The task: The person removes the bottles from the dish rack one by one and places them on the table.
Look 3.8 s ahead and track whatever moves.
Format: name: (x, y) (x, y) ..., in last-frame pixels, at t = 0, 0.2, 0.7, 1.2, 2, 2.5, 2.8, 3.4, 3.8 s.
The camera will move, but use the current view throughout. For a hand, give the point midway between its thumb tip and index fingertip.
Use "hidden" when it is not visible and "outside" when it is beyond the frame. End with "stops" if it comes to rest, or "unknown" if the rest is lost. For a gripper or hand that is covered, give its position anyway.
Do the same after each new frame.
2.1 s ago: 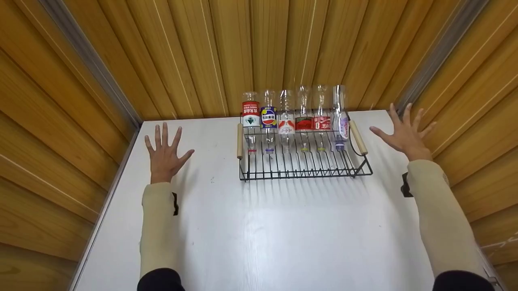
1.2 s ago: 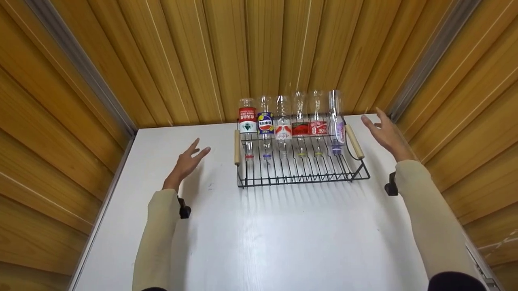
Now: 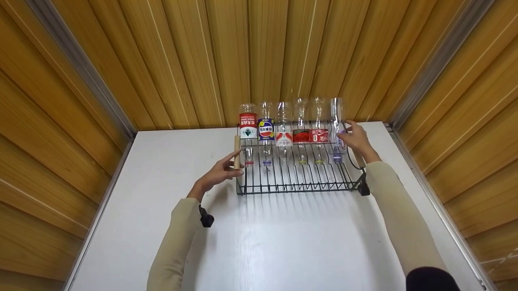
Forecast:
clear bottle with purple label and cap: (338, 131) (338, 130) (337, 130) (338, 130) (347, 116) (338, 107) (322, 109) (298, 126) (292, 139)
right hand: (347, 130) (345, 132) (343, 134) (345, 135) (354, 123) (346, 118) (333, 118) (312, 132) (307, 144)

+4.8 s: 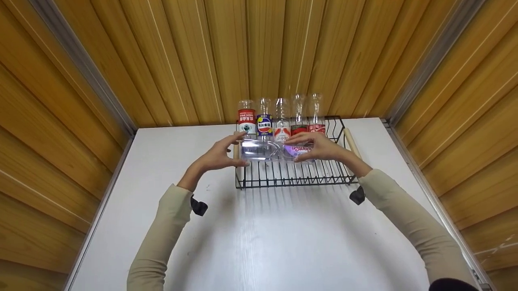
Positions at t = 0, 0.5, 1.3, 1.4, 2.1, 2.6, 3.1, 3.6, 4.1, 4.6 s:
clear bottle with purple label and cap: (277, 150) (275, 157) (276, 153) (271, 152) (251, 141) (236, 133) (223, 129) (210, 130) (204, 137) (209, 144)
left hand: (253, 150) (265, 160) (258, 160) (255, 160) (237, 154) (228, 151) (221, 148) (215, 150) (211, 151) (215, 156)
right hand: (296, 156) (292, 163) (306, 151) (311, 148) (351, 140) (357, 145) (356, 149) stops

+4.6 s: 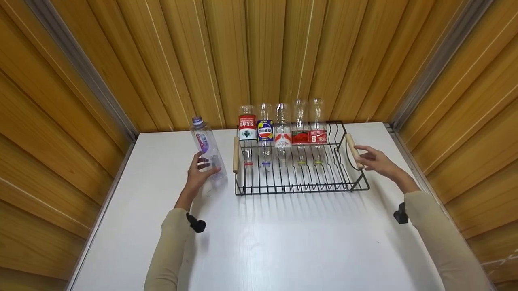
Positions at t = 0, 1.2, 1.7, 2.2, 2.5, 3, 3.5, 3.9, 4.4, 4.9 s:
clear bottle with purple label and cap: (208, 150) (223, 144) (224, 139) stops
left hand: (215, 162) (230, 157) (230, 152) (223, 153) (216, 158) (231, 165) (243, 173) stops
right hand: (361, 155) (361, 155) (361, 155) (362, 155) (362, 155) (361, 155) (361, 155) (362, 148) (341, 136) (330, 139)

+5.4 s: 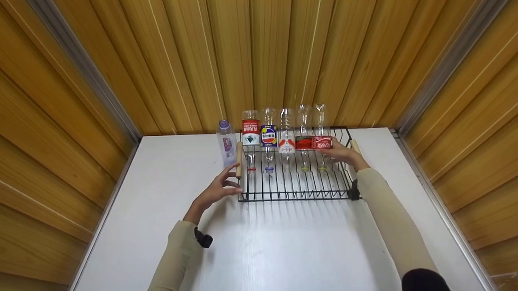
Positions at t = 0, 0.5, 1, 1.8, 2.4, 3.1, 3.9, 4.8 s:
empty Coca-Cola bottle: (322, 138) (323, 139) (328, 138) (320, 133) (298, 152) (295, 164) (293, 169) (292, 171)
left hand: (245, 179) (245, 179) (245, 179) (245, 179) (245, 179) (242, 177) (271, 173) (276, 179)
right hand: (328, 146) (327, 151) (332, 148) (329, 146) (323, 155) (323, 161) (322, 166) (326, 167)

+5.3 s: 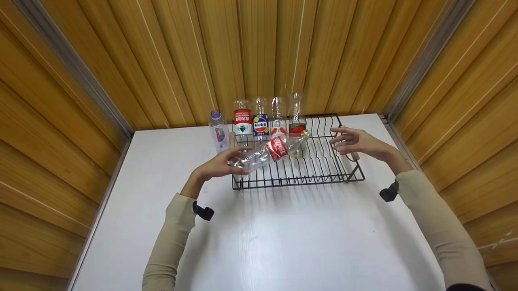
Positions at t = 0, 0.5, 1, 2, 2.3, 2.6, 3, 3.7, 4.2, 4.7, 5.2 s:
empty Coca-Cola bottle: (268, 152) (247, 148) (228, 138) (192, 138) (191, 144) (192, 149) (200, 150) (202, 143) stops
left hand: (254, 163) (239, 164) (231, 159) (206, 157) (203, 160) (204, 164) (208, 164) (211, 157) (212, 157) (202, 159) (196, 171)
right hand: (339, 143) (353, 142) (356, 146) stops

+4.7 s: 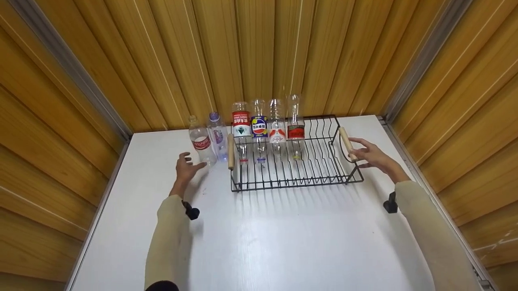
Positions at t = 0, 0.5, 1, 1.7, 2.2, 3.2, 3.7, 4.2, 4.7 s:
clear bottle with red and green label: (295, 129) (295, 129) (295, 129) (295, 129) (295, 129) (295, 129) (301, 129) (310, 126) (306, 123)
left hand: (201, 161) (194, 173) (216, 168) (237, 169) stops
right hand: (354, 147) (356, 147) (353, 147) (338, 133) (313, 136) (299, 139) (307, 138) (317, 135) (316, 134)

